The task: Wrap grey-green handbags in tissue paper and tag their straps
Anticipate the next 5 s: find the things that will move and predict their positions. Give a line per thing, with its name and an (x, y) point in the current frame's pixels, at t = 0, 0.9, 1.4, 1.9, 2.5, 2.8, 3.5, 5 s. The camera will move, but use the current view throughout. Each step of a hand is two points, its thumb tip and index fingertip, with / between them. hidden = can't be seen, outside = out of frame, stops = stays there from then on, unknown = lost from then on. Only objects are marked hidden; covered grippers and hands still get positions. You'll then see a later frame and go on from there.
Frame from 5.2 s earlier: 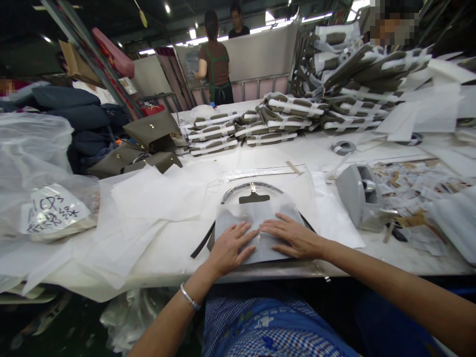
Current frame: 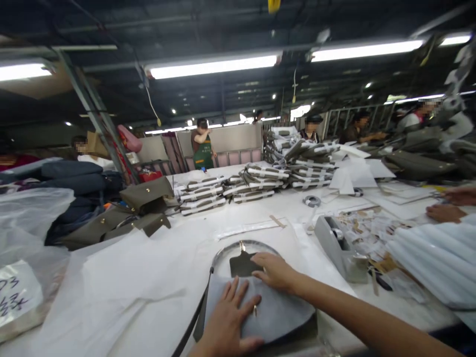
white tissue paper sheet: (258, 307) (254, 312) (255, 309) (253, 309) (253, 310) (253, 311) (255, 310) (255, 319)
left hand: (255, 338)/(259, 297) (258, 343)/(255, 297) (259, 342)/(251, 304) (258, 346)/(261, 319) (258, 347)/(261, 321) (259, 346)/(262, 320) (250, 309)/(258, 303) (253, 310)/(258, 310)
right hand: (253, 277)/(249, 264) (257, 310)/(244, 298) (262, 310)/(248, 300) (260, 309)/(251, 311) (256, 307)/(254, 317) (258, 310)/(249, 305) (258, 324)/(248, 296) (258, 322)/(246, 278)

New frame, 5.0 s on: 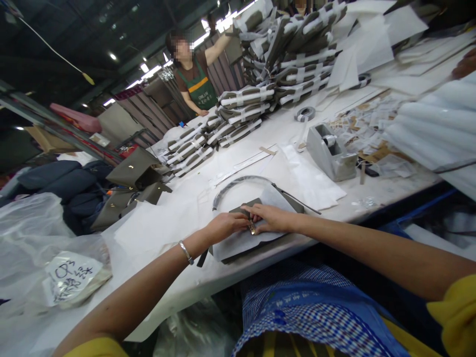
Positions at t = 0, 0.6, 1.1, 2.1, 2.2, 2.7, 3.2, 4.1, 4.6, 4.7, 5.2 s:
left hand: (248, 229)/(253, 227) (248, 227)/(249, 229) (248, 220)/(251, 221) (252, 236)/(255, 236) (252, 236)/(255, 236) (253, 232)/(254, 234) (239, 212)/(239, 217) (226, 306)/(232, 298) (254, 248)/(256, 227) (252, 247)/(255, 228) (249, 235)/(253, 226)
right hand: (256, 234)/(240, 209) (256, 234)/(240, 209) (256, 234)/(241, 212) (257, 233)/(244, 223) (257, 233)/(244, 224) (258, 234)/(246, 227) (254, 233)/(246, 225) (252, 232)/(244, 224) (253, 231)/(248, 226) (254, 230)/(249, 227) (243, 222)/(255, 235)

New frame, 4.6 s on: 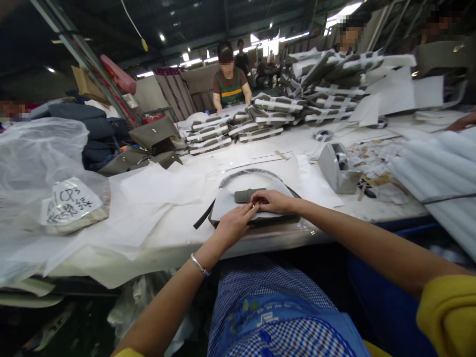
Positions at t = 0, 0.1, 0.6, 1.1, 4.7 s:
left hand: (251, 224)/(259, 205) (249, 224)/(257, 207) (250, 211)/(255, 206) (250, 216)/(255, 206) unknown
right hand: (255, 208)/(250, 204) (256, 209)/(251, 206) (252, 194)/(257, 211) (258, 215)/(252, 212) outside

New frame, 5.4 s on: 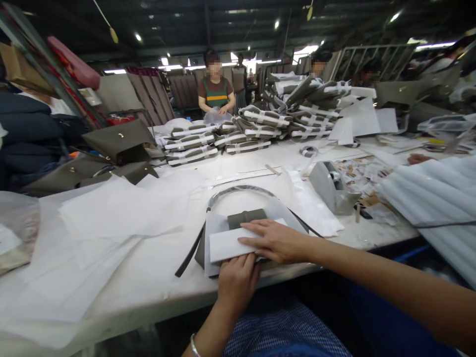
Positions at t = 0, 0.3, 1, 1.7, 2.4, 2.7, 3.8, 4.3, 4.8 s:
left hand: (255, 262)/(256, 256) (255, 263)/(257, 252) (267, 250)/(259, 225) unknown
right hand: (256, 253)/(238, 240) (260, 253)/(242, 238) (260, 255)/(244, 240) (452, 232)/(429, 220) unknown

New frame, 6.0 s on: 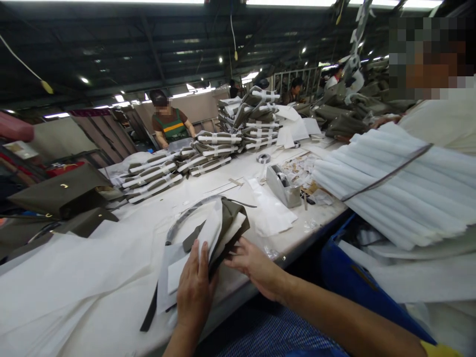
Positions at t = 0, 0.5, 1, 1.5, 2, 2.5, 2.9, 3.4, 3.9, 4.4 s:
white tissue paper sheet: (195, 252) (191, 253) (190, 252) (191, 250) (208, 253) stops
flat white foam pad: (197, 253) (192, 253) (193, 251) (196, 250) (209, 251) (210, 253) stops
narrow tissue paper strip: hidden (267, 210) (254, 253) (251, 268) (251, 280) (251, 280) (252, 277) (258, 276) (221, 197) (228, 220)
left hand: (211, 267)/(204, 244) (204, 264)/(200, 243) (203, 263)/(199, 243) (203, 265)/(203, 244) (213, 267)/(224, 248) (226, 274)/(228, 248) (233, 268)/(231, 246) (229, 265)/(230, 245) (232, 267)/(231, 245) (228, 264)/(231, 245)
right hand: (231, 262)/(224, 240) (261, 222)/(258, 224) (252, 249)/(250, 236) (239, 239)/(230, 233) (245, 245)/(231, 231) (250, 249)/(233, 244) (222, 216)/(224, 216) (223, 211)/(228, 207) (219, 202)/(219, 203) (237, 226)/(228, 229)

